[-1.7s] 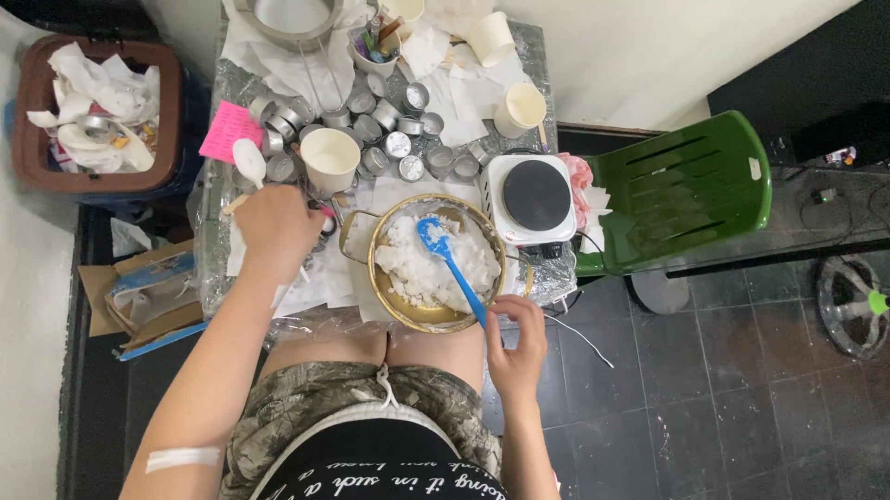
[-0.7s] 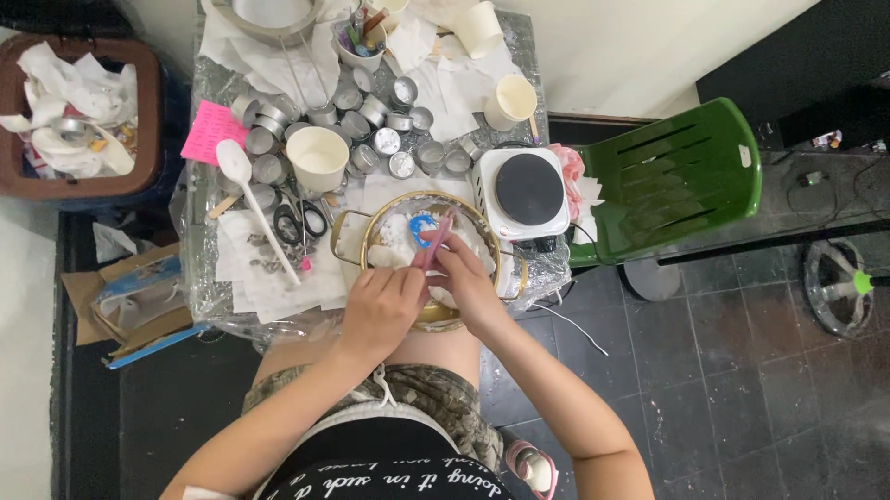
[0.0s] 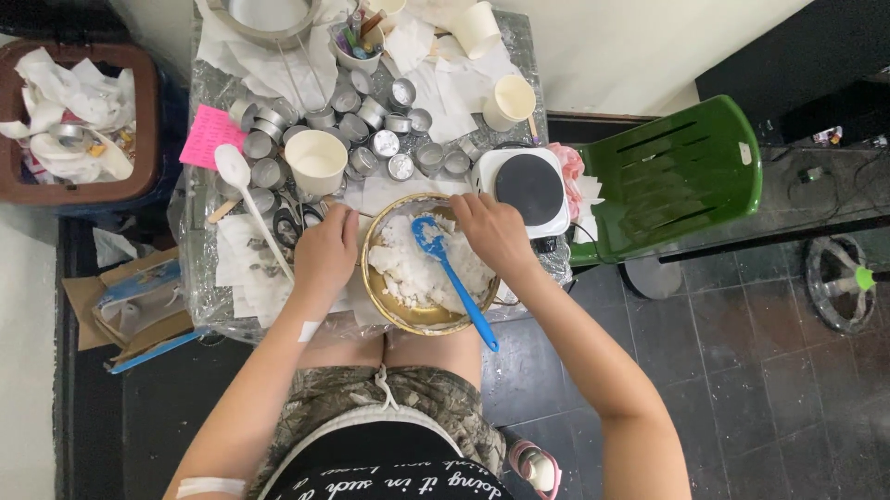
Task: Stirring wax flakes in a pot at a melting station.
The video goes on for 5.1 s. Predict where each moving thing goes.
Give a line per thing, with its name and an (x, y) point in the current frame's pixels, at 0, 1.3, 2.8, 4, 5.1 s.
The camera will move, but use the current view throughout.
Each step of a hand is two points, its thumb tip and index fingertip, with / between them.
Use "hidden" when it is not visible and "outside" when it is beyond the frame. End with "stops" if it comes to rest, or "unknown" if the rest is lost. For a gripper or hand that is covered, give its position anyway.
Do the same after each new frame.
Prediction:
right hand: (466, 218)/(460, 203) (460, 222)/(449, 208) (458, 214)/(462, 211) (447, 215)/(445, 211) (453, 219)/(447, 213)

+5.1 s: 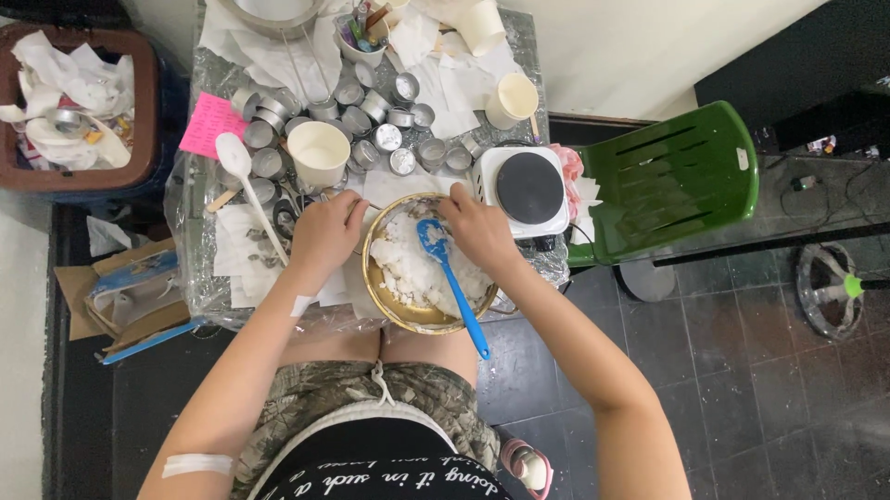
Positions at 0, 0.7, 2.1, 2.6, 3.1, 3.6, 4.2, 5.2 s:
pink tweezers: hidden hidden (417, 218) (413, 221) (455, 246) (463, 257) (458, 264) (447, 210)
left hand: (366, 203)/(361, 207) (367, 206)/(361, 208) (367, 204)/(361, 206) (365, 204)/(359, 206) (409, 244)/(401, 211) (420, 269)/(422, 249) (408, 265)/(407, 254) (385, 234)/(384, 217)
right hand: (454, 217)/(448, 211) (446, 210)/(441, 207) (429, 211)/(428, 209) (425, 226)/(420, 221) (452, 253)/(461, 244) (460, 268)/(468, 257) (458, 273)/(465, 262) (455, 204)/(457, 201)

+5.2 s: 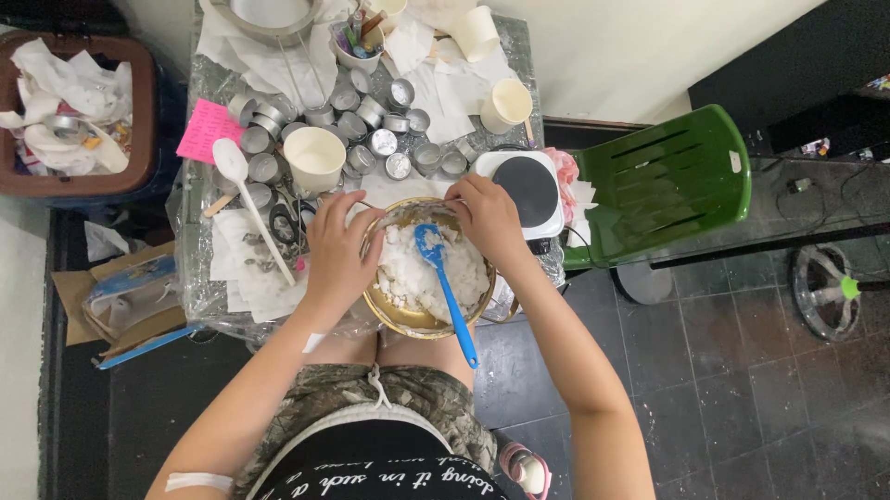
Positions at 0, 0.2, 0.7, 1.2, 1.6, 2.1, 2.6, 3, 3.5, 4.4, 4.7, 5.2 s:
pink tweezers: (442, 208) (439, 208) (438, 204) (445, 211) (478, 241) (480, 246) (478, 247) (485, 231) (450, 215) (445, 216) (448, 213) (450, 210)
left hand: (381, 234)/(380, 216) (380, 234)/(379, 218) (386, 236)/(388, 210) (396, 234)/(390, 232) (396, 207)/(398, 203) (403, 207)/(397, 204) (403, 208)/(399, 205) (380, 224)/(379, 205) (379, 225)/(374, 215) stops
right hand: (451, 203)/(453, 200) (444, 204)/(446, 201) (442, 202)/(444, 197) (454, 217)/(458, 208) (485, 251)/(485, 243) (485, 255)/(487, 249) (483, 255)/(485, 249) (487, 233)/(490, 230) (466, 230)/(456, 212) (462, 225)/(451, 214) (459, 220)/(459, 215) (466, 220)/(458, 212)

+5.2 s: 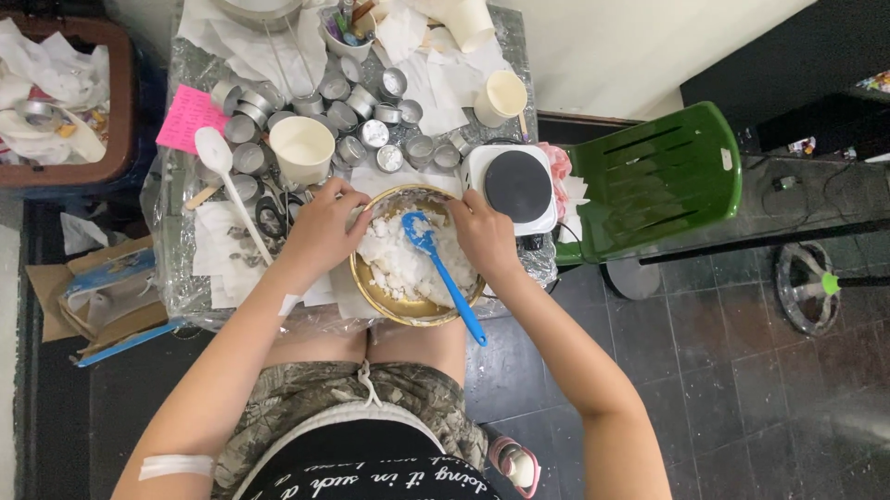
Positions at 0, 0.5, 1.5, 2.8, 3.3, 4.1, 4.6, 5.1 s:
pink tweezers: (444, 204) (455, 209) (447, 210) (429, 245) (436, 267) (432, 239) (441, 259) (443, 251)
left hand: (369, 215)/(367, 206) (367, 216)/(364, 206) (364, 212)/(362, 202) (425, 252)/(426, 241) (412, 267)/(420, 259) (432, 251)/(429, 244) (415, 227)/(420, 237) (433, 244)/(434, 240)
right hand: (459, 214)/(452, 206) (465, 214)/(467, 211) (449, 210)/(453, 208) (439, 251)/(439, 242) (454, 268)/(450, 265) (447, 248)/(441, 248) (457, 268)/(456, 273) (450, 264)/(452, 259)

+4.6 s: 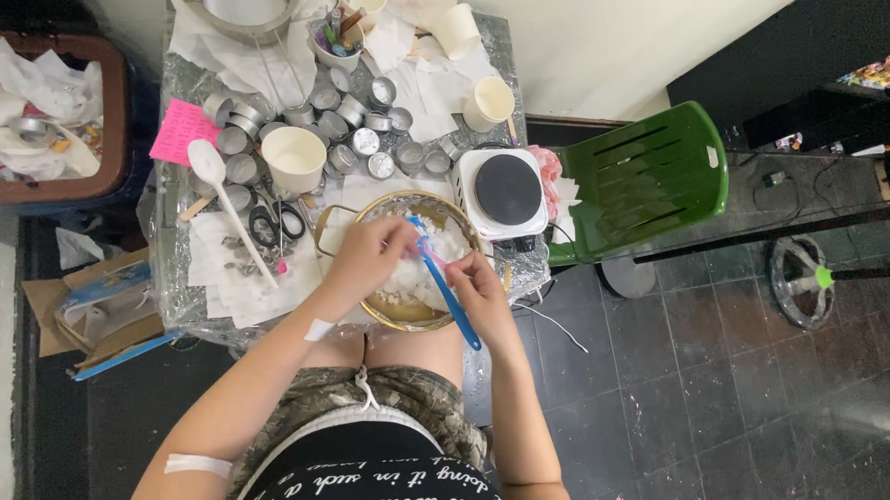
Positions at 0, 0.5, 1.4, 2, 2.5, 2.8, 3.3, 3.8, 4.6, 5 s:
pink tweezers: (437, 261) (438, 253) (450, 223) (446, 244) (454, 254) (444, 269) (314, 289) hidden hidden hidden
metal pin tool with pink knob: (281, 262) (281, 262) (281, 262) (281, 262) (281, 262) (281, 262) (268, 259) (253, 256) (476, 222) (462, 187)
left hand: (409, 229)/(415, 240) (427, 245)/(428, 241) (443, 253)/(441, 240) (436, 271)/(429, 269) (401, 263)/(387, 275) (392, 279)/(391, 276) (296, 262)/(281, 237) (264, 254)/(249, 232) (386, 265)/(365, 238) (369, 225)/(363, 202)
right hand: (453, 269)/(452, 274) (445, 265)/(447, 260) (459, 240)/(454, 233) (454, 258)/(452, 254) (464, 266)/(466, 262) (453, 278)/(456, 261) (328, 308)/(328, 298) (301, 297)/(319, 249) (448, 217)/(449, 214) (443, 199)/(448, 190)

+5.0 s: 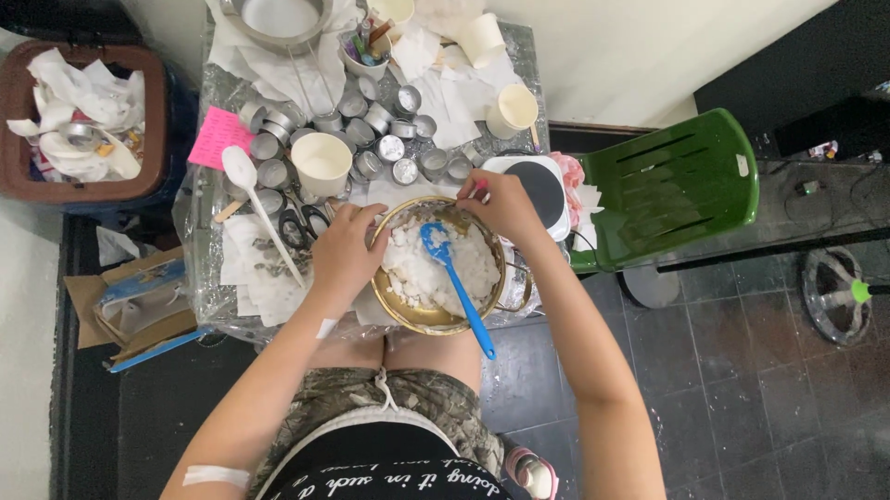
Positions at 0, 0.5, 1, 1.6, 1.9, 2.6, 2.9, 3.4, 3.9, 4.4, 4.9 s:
metal pin tool with pink knob: (480, 193) (485, 197) (489, 199) (462, 190) (447, 187) (414, 188) (434, 200) (490, 249) (522, 233) (476, 200) (466, 185)
left hand: (387, 230)/(381, 207) (389, 229)/(394, 205) (396, 225)/(406, 207) (393, 228)/(407, 208) (392, 227)/(405, 209) (391, 232)/(405, 209) (400, 248)/(400, 211) (436, 266)/(436, 254) (416, 276)/(402, 274) (393, 230)/(384, 192) (388, 230)/(395, 188)
right hand: (461, 205)/(465, 196) (470, 204)/(466, 202) (474, 205)/(468, 202) (449, 201)/(445, 199) (438, 200)/(434, 198) (412, 206)/(408, 203) (421, 214)/(418, 213) (455, 259)/(462, 255) (489, 244)/(495, 238) (458, 217)/(465, 209) (452, 198)/(451, 195)

